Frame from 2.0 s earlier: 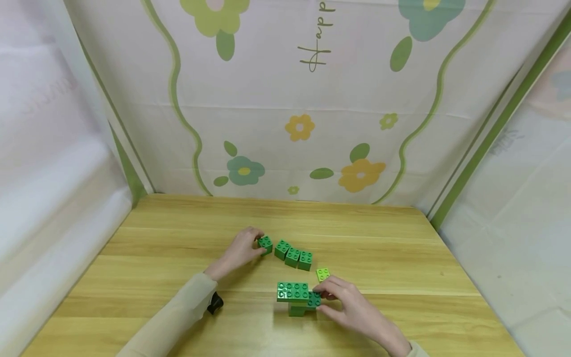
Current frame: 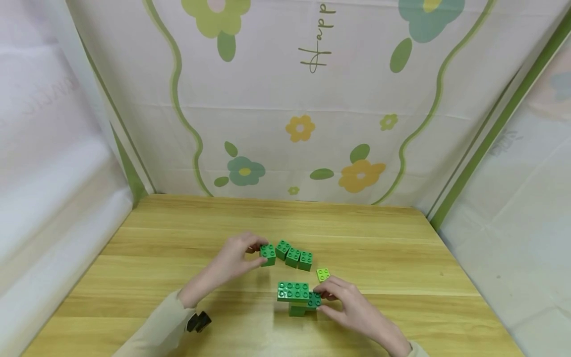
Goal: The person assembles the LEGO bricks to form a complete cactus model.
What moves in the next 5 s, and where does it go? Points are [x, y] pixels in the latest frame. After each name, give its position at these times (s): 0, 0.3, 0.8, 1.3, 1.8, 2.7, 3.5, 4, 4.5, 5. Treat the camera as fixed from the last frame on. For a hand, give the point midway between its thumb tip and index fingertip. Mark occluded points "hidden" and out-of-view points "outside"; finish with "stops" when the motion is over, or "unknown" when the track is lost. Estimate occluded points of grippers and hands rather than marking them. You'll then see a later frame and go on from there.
green 2x2 brick: [268, 255] [271, 261] [274, 268] [277, 276] [278, 282] stops
left hand: [266, 255] [270, 262] [272, 267] [277, 276] [278, 282] [279, 284] [281, 286] [282, 284] [281, 285] [286, 301]
right hand: [315, 305] [315, 304] [315, 304] [316, 305] [315, 304] [305, 296] stops

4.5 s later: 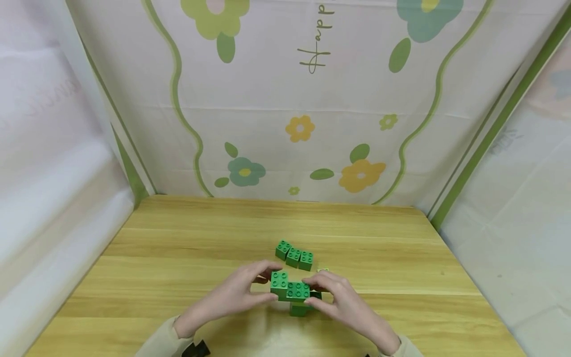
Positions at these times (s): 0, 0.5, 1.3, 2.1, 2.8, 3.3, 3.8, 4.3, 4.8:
partly built green LEGO cactus: [298, 298] [298, 298] [298, 298] [299, 299] [294, 294] stops
green 2x2 brick: [279, 284] [279, 284] [279, 283] [280, 283] [273, 278] stops
left hand: [282, 286] [286, 301] [294, 302] [298, 303] [292, 297] stops
right hand: [302, 295] [302, 295] [309, 286] [325, 275] [323, 281] [323, 283] [322, 284] [321, 286] [319, 289]

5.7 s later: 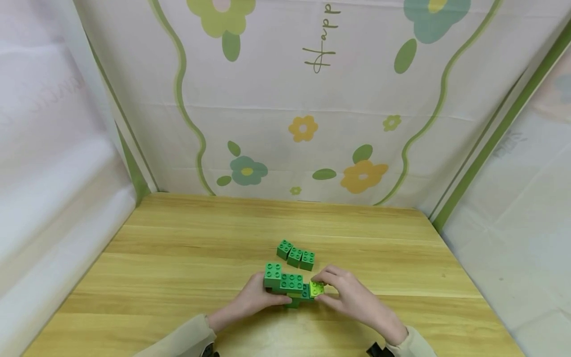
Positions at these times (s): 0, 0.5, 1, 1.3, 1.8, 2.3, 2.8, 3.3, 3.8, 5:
right hand: [314, 294] [313, 294] [312, 295] [312, 294] [311, 295] [312, 288] [316, 268] [313, 261] stops

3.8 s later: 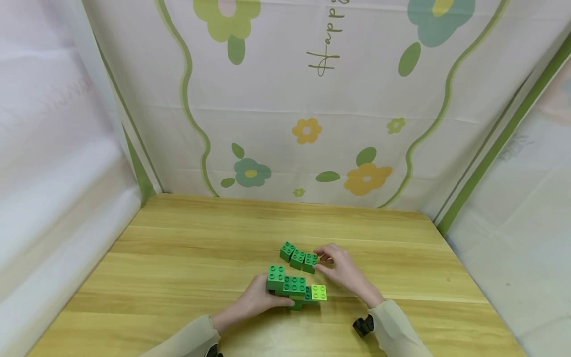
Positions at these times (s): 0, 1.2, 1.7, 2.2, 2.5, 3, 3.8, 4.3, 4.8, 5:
green 2x2 brick: [310, 263] [314, 266] [317, 267] [320, 269] [322, 271] [324, 273] [327, 279] [327, 283] [328, 288] [328, 288]
right hand: [314, 262] [316, 266] [319, 268] [322, 270] [325, 272] [326, 273] [330, 279] [330, 283] [331, 288] [331, 289]

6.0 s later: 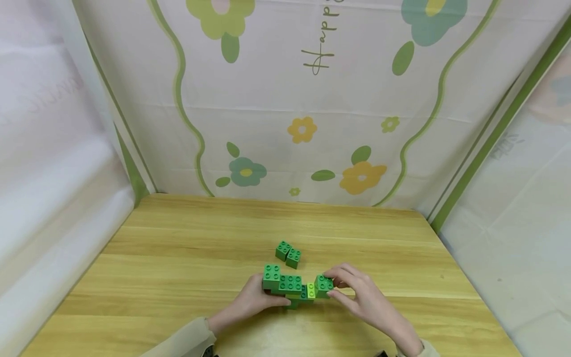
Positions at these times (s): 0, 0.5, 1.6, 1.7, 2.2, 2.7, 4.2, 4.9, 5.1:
right hand: [325, 289] [324, 289] [325, 287] [326, 287] [324, 289] [324, 290] [325, 288] [325, 277] [325, 269]

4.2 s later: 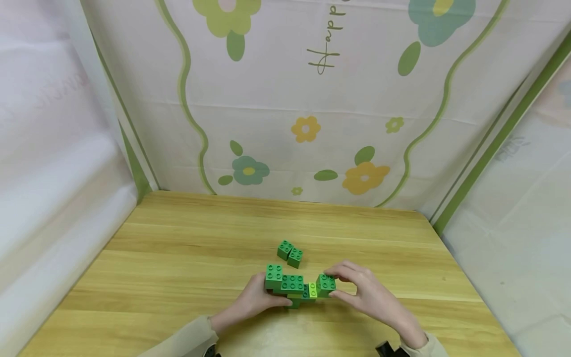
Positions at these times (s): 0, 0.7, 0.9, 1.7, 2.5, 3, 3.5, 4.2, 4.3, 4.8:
green 2x2 brick: [295, 258] [295, 258] [295, 258] [295, 258] [295, 258] [296, 257] [302, 253] [307, 252] [307, 253] [305, 260]
left hand: [292, 296] [292, 294] [291, 295] [285, 292] [282, 287] stops
right hand: [327, 288] [327, 277] [327, 269] [311, 254] [298, 260] [298, 260] [304, 255] [309, 254] [310, 255] [309, 263]

